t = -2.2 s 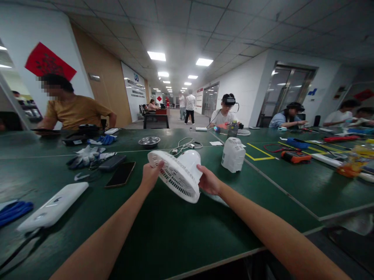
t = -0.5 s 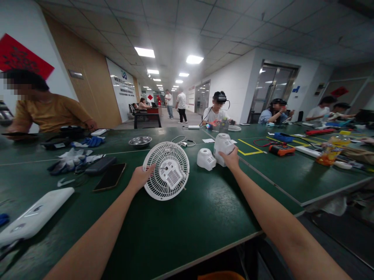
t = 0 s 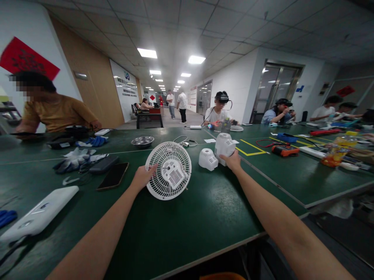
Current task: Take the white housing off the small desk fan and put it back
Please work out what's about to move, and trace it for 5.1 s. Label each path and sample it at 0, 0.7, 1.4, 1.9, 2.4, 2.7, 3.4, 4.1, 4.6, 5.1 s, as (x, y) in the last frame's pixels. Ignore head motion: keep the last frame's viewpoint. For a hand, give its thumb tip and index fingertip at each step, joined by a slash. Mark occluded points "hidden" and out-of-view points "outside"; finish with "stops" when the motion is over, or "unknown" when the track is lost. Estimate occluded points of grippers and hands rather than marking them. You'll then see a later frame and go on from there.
stack of white housings: (225, 149) (224, 148) (208, 145) (226, 147) (226, 147) (227, 148) stops
right hand: (221, 156)/(231, 151) (221, 154)/(231, 150) (206, 153)/(215, 147) (224, 150)/(234, 145) (226, 147)/(237, 141) (227, 147)/(238, 139) (201, 163)/(206, 152) (206, 158)/(211, 161) (211, 162)/(215, 160) (210, 177)/(211, 172)

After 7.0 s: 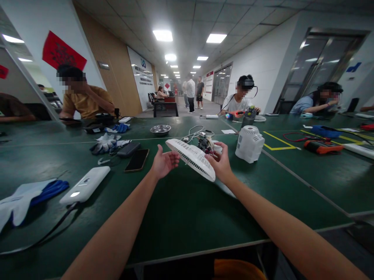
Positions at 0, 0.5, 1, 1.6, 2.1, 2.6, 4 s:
white fan grille with motor: (192, 159) (183, 168) (184, 170) (185, 170) (187, 172) (189, 177) (188, 182)
white plastic motor housing: (217, 149) (217, 149) (214, 151) (211, 145) (204, 145) (196, 152) (195, 158)
left hand: (160, 144)/(177, 154) (171, 153)/(175, 154) (172, 154)/(174, 155) (173, 154)/(172, 161) (181, 159)/(185, 156) (183, 160)/(187, 150) (190, 170)/(190, 157)
right hand: (206, 156)/(215, 144) (196, 168)/(200, 150) (216, 160)/(220, 143) (221, 146)/(214, 150) (211, 150)/(209, 147) (204, 165)/(206, 144) (201, 171)/(203, 144)

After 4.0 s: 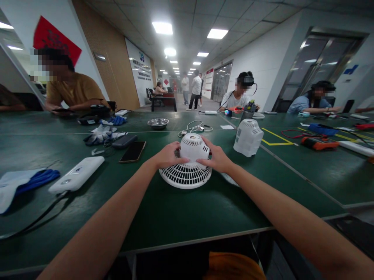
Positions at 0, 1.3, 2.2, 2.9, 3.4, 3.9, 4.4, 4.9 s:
white fan grille with motor: (185, 173) (193, 170) (195, 163) (193, 148) (191, 149) (193, 151) (188, 151) (186, 150)
white plastic motor housing: (193, 149) (197, 151) (200, 143) (208, 135) (209, 146) (218, 140) (226, 147) (226, 147)
left hand: (187, 160)/(188, 148) (192, 169)/(192, 136) (184, 145)/(182, 139) (166, 134)/(173, 138) (179, 142)/(178, 143) (184, 145)/(181, 146) (180, 147)/(176, 147) (178, 148)/(176, 148)
right hand: (199, 161)/(201, 135) (205, 162)/(202, 137) (206, 152)/(210, 134) (210, 145)/(211, 138) (210, 146)/(202, 149) (216, 143)/(223, 133) (231, 140)/(234, 130) (240, 145)/(253, 139)

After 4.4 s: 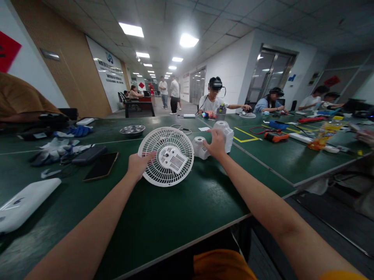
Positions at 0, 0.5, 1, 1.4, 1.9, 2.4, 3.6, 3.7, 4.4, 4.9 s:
stack of white housings: (224, 136) (220, 135) (206, 131) (213, 131) (223, 133) (224, 134) (223, 138) stops
left hand: (157, 153)/(153, 154) (155, 155)/(153, 156) (155, 155)/(153, 155) (155, 155)/(153, 155) (154, 155)/(152, 155) (155, 155)/(152, 155) (154, 155)/(153, 156) (154, 155)/(153, 156) (153, 153)/(153, 156) (136, 145)/(150, 156)
right hand: (206, 141)/(208, 131) (216, 145)/(226, 138) (204, 140)/(214, 134) (211, 138)/(222, 131) (223, 135)/(235, 128) (225, 132)/(235, 126) (191, 152)/(199, 146) (189, 153)/(199, 147) (179, 151)/(172, 160) (181, 155)/(182, 145)

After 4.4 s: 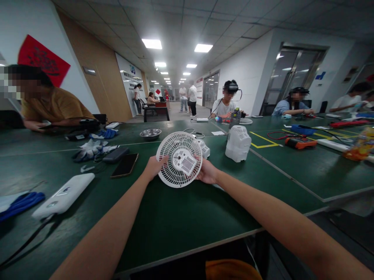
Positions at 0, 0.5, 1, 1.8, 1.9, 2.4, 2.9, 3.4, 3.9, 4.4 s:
white fan grille with motor: (179, 159) (182, 163) (182, 171) (182, 172) (182, 172) (182, 177) stops
white plastic motor housing: (203, 149) (203, 149) (200, 148) (199, 145) (195, 144) (188, 150) (187, 151) (187, 155) (187, 155) (188, 157)
left hand: (169, 156)/(169, 158) (155, 148)/(166, 158) (169, 156)/(168, 162) (169, 156)/(168, 153) (171, 156)/(173, 152) (171, 152)/(178, 155) (178, 159)/(179, 152) (182, 165)/(179, 155) (183, 167)/(178, 159) (183, 169)/(180, 160)
right hand: (194, 155)/(187, 163) (195, 158)/(196, 149) (203, 154)/(205, 144) (210, 145)/(204, 148) (206, 146)/(204, 144) (196, 161)/(198, 141) (195, 164)/(196, 143) (197, 164)/(194, 144) (196, 165)/(194, 146) (194, 167)/(193, 148)

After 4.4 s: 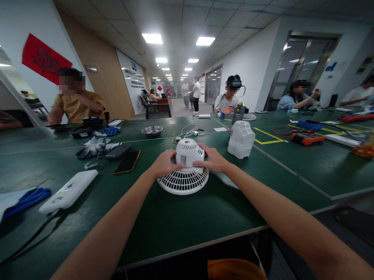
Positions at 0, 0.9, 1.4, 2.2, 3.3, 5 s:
white fan grille with motor: (183, 178) (183, 178) (185, 173) (187, 173) (187, 173) (183, 156)
white plastic motor housing: (189, 154) (189, 155) (189, 154) (187, 155) (187, 157) (202, 145)
left hand: (185, 165)/(181, 157) (183, 166)/(181, 155) (180, 160)/(180, 144) (184, 169)/(183, 143) (183, 174)/(183, 143) (172, 148)/(170, 153)
right hand: (195, 163)/(194, 145) (194, 164)/(193, 148) (193, 163)/(194, 140) (198, 168)/(191, 142) (194, 168)/(190, 143) (206, 144)/(208, 139)

